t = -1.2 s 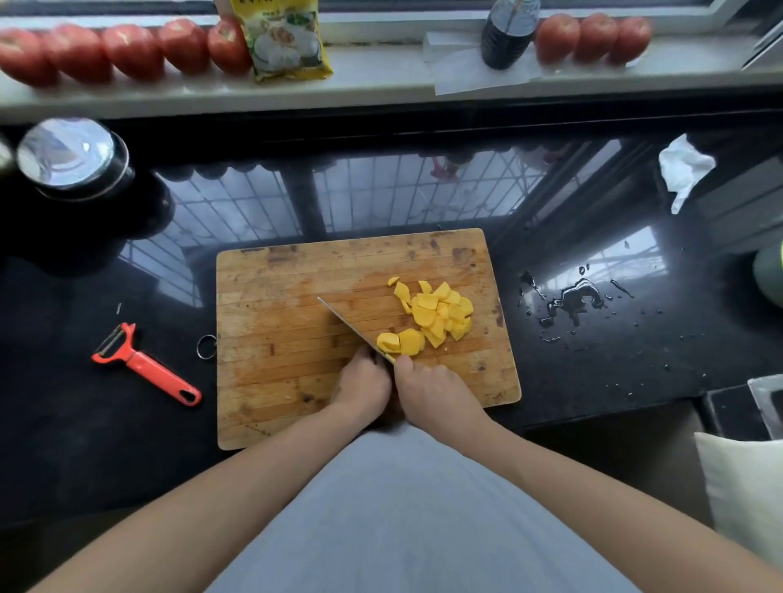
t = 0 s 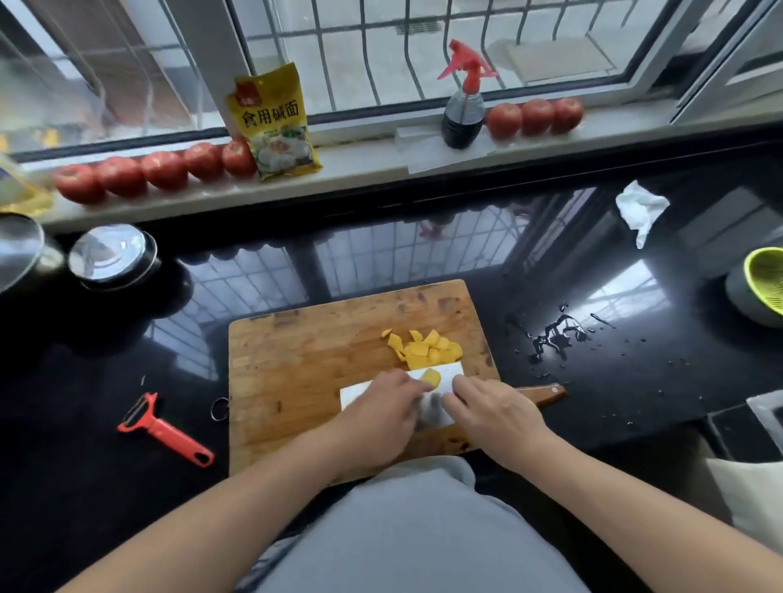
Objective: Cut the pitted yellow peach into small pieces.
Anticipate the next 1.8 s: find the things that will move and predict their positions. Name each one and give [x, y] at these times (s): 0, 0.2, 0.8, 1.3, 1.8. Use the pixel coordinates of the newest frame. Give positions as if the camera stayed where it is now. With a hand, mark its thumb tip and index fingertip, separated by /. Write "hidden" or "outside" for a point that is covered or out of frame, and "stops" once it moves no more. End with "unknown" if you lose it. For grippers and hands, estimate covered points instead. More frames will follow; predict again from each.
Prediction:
steel cleaver with wooden handle: [422, 399] [424, 399] [460, 356] [491, 357] [323, 372]
bunch of yellow peach pieces: [425, 351] [425, 351] [418, 356] [427, 363] [414, 365]
left hand: [406, 403]/[430, 386] [419, 403]/[441, 373] [407, 414]/[436, 358] [396, 388]/[411, 340] [216, 452]/[227, 429]
right hand: [469, 406]/[457, 402] [464, 410]/[453, 402] [481, 395]/[468, 390] [511, 403]/[495, 397] [324, 432]/[317, 413]

